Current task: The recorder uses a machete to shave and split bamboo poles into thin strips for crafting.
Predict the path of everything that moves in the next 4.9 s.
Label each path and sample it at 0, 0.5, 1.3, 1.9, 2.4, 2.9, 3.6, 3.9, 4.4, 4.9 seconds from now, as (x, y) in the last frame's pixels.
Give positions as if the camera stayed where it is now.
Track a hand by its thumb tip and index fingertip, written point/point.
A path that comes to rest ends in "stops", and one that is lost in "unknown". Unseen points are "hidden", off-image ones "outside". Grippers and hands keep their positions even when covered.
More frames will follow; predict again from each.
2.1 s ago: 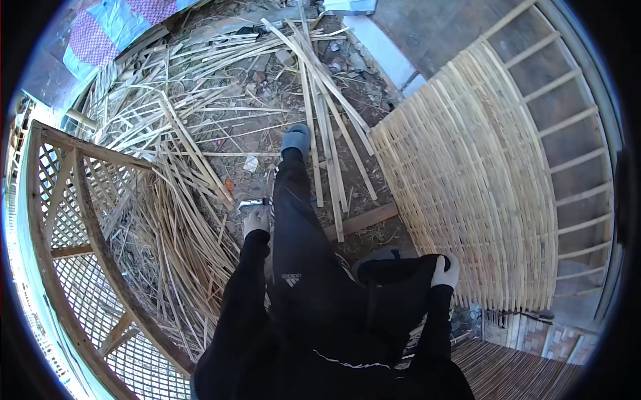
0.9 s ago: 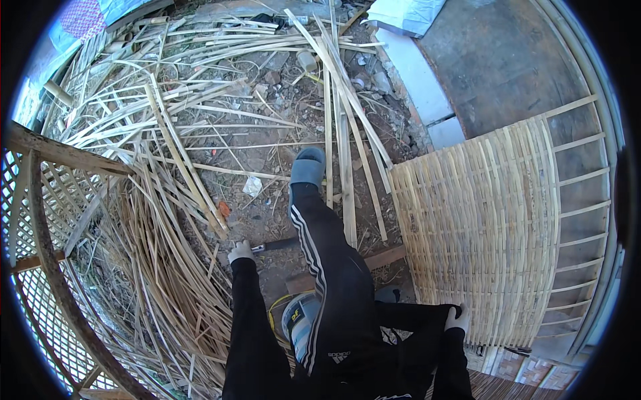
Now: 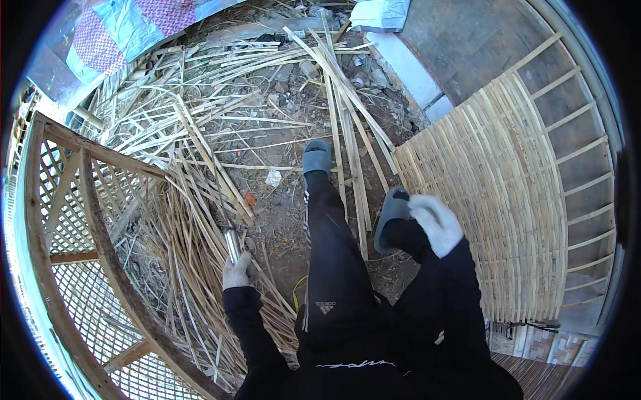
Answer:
machete with shiny metal handle: (233, 250) (412, 130) (457, 133) (474, 136) (452, 171) (447, 229) (417, 249) (412, 244) stops
long bamboo slat: (361, 110) (361, 110) (357, 103) (360, 47) (308, 51) (332, 55) (328, 62) (328, 60) (308, 52) (303, 60)
left hand: (246, 253)/(247, 259) (371, 180)/(375, 202) (382, 169)/(380, 167) (363, 45)/(362, 42) (346, 70)/(336, 60) (372, 83)/(366, 73) (380, 53)/(379, 49) (389, 43)/(385, 40) (362, 46)/(359, 40) (393, 8)/(379, 1)
right hand: (419, 213)/(415, 201) (403, 141)/(397, 143) (467, 154)/(448, 154) (468, 149)/(459, 148) (443, 210)/(430, 205) (446, 253)/(426, 250) (416, 267)/(405, 268) (405, 263)/(402, 265) stops

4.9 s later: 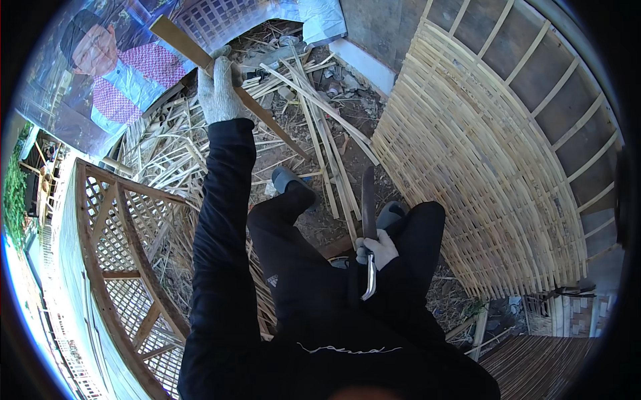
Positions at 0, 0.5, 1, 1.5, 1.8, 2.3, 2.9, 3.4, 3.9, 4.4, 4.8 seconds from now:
machete with shiny metal handle: (369, 218) (389, 164) (422, 39) (433, 43) (363, 26) (345, 26) (446, 168) (441, 52) outside (263, 30) (264, 54)
long bamboo slat: (240, 93) (326, 104) (338, 133) (342, 137) (338, 137) (341, 138) (291, 61) (284, 87) (291, 71) (289, 72) (283, 77)
left hand: (218, 57)/(225, 51) (330, 112)/(318, 105) (339, 139)/(332, 126) (342, 144)/(331, 134) (340, 144)/(331, 134) (343, 145)/(329, 132) (303, 91)/(299, 84) (283, 63)/(277, 61) (299, 95)/(292, 95) (298, 91)/(293, 92) (290, 87)/(285, 89)
right hand: (366, 239)/(367, 236) (391, 209)/(388, 193) (408, 175)/(419, 157) (407, 179)/(426, 144) (398, 172)/(418, 146) (388, 174)/(405, 142) outside outside (302, 3)/outside (313, 52)/(315, 41) (303, 75)/(307, 67)

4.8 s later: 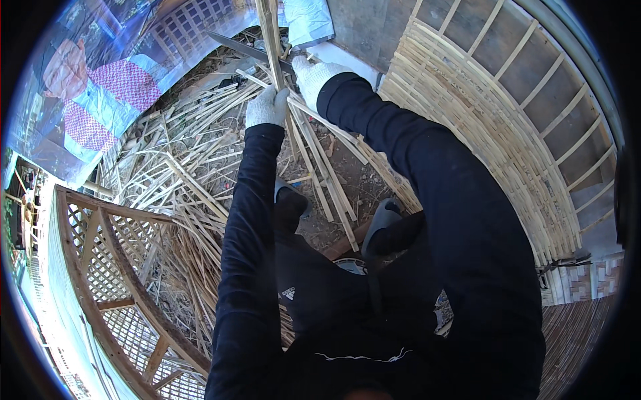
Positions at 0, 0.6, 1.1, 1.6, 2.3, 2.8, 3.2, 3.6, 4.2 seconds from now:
machete with shiny metal handle: (260, 56) (258, 77) (282, 126) (263, 160) (309, 168) (311, 196) (309, 197) (319, 211) (324, 218)
long bamboo slat: (277, 80) (272, 87) (261, 122) (237, 152) (282, 159) (288, 162) (280, 162) (294, 181) (311, 166)
left hand: (286, 90)/(279, 93) (266, 117)/(253, 114) (245, 38)/(243, 38) (210, 62)/(216, 72) (267, 32)/(266, 46) (282, 35)/(278, 47) (267, 37)/(271, 51) (279, 35)/(272, 44) (308, 24)/(307, 46)
right hand: (303, 78)/(305, 69) (298, 101)/(298, 90) (282, 145)/(289, 149) (275, 174)/(292, 176) (315, 177)/(326, 179) (317, 209)/(330, 213) (316, 212)/(327, 221) (331, 219)/(338, 222) (333, 230)/(339, 232)

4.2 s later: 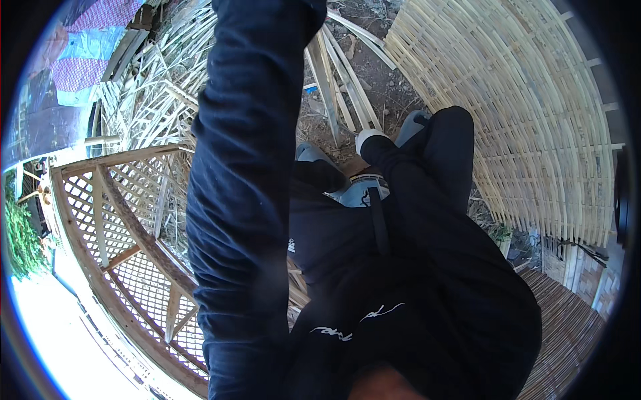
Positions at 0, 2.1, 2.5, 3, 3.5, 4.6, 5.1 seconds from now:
machete with shiny metal handle: (346, 128) (350, 107) (382, 83) (410, 87) (398, 96) (404, 54) hidden
long bamboo slat: (320, 70) hidden (117, 64) (125, 73) (159, 79) (183, 9) (397, 22)
right hand: (356, 142)/(363, 145) (352, 117)/(356, 125) (375, 102)/(380, 121) (395, 103)/(398, 118) (384, 109)/(384, 124) (400, 107)/(393, 100) unknown

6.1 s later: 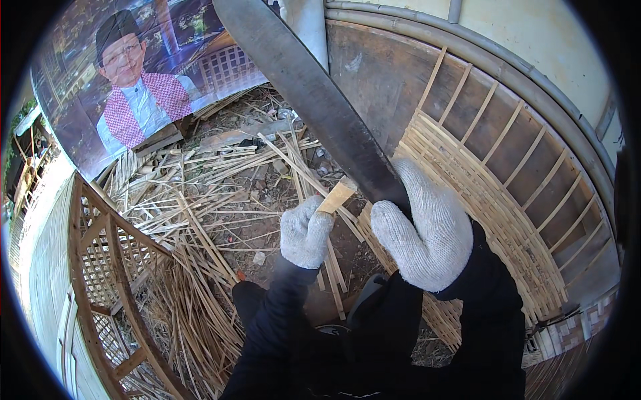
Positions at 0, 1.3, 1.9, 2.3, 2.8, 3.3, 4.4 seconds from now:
machete with shiny metal handle: (320, 110) (247, 134) (249, 112) (241, 114) (253, 107) (267, 104) (275, 84)
long bamboo slat: (330, 203) (313, 215) (294, 216) (289, 217) (292, 209) (296, 203) (297, 148)
left hand: (329, 213)/(331, 223) (311, 220)/(320, 224) (301, 219)/(299, 214) (297, 220)/(296, 210) (301, 215)/(299, 210) (305, 208)/(303, 205) (308, 162)/(286, 154)
right hand: (381, 211)/(386, 161) (359, 216)/(340, 173) (336, 220)/(327, 169) (328, 223)/(322, 167) (333, 213)/(327, 158) (338, 200)/(334, 150) (325, 133)/(330, 116)

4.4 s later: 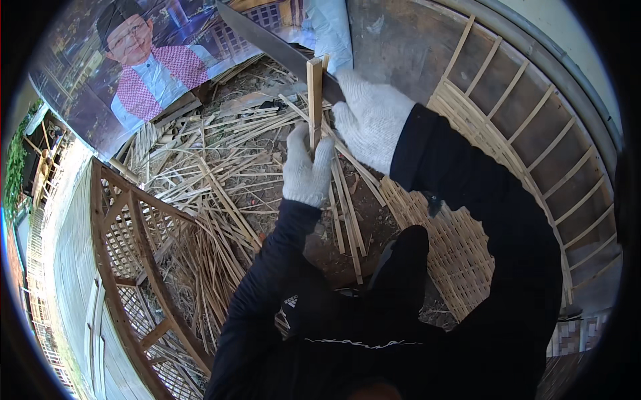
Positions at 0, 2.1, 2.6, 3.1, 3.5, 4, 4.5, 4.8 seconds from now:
machete with shiny metal handle: (288, 57) (320, 215) (320, 227) (327, 231) (363, 209) (470, 211) (497, 259) (458, 237)
long bamboo slat: (316, 120) hidden hidden (221, 206) (208, 220) (286, 220) (345, 206) (357, 209)
right hand: (344, 107)/(349, 88) (315, 228)/(315, 227) (329, 236)/(330, 234) (335, 242)/(337, 243) (353, 221)/(354, 222) (454, 209)/(458, 210) (488, 247)/(493, 248) (436, 237)/(442, 237)

